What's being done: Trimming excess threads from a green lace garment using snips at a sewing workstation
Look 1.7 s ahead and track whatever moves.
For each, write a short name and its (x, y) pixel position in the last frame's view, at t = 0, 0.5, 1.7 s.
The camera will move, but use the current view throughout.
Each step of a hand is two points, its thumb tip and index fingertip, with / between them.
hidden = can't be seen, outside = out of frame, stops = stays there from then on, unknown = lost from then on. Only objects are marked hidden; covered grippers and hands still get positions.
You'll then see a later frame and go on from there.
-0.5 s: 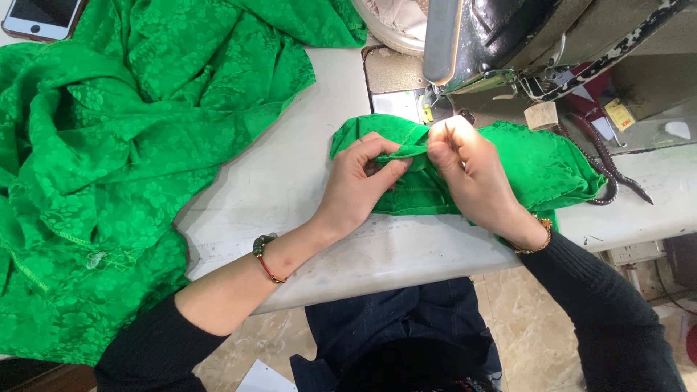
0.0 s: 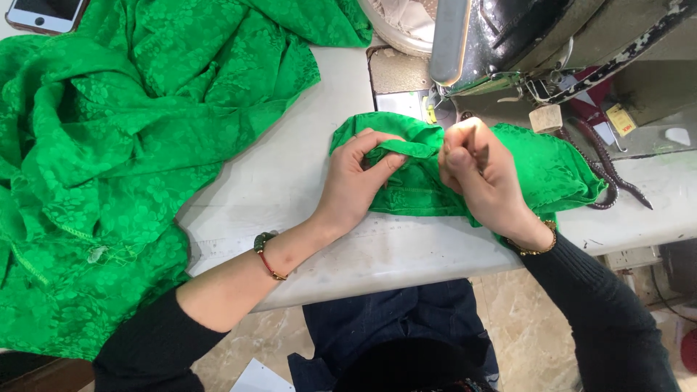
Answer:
right hand: (453, 151)/(448, 160) (422, 159)/(425, 149) (419, 161)/(422, 150)

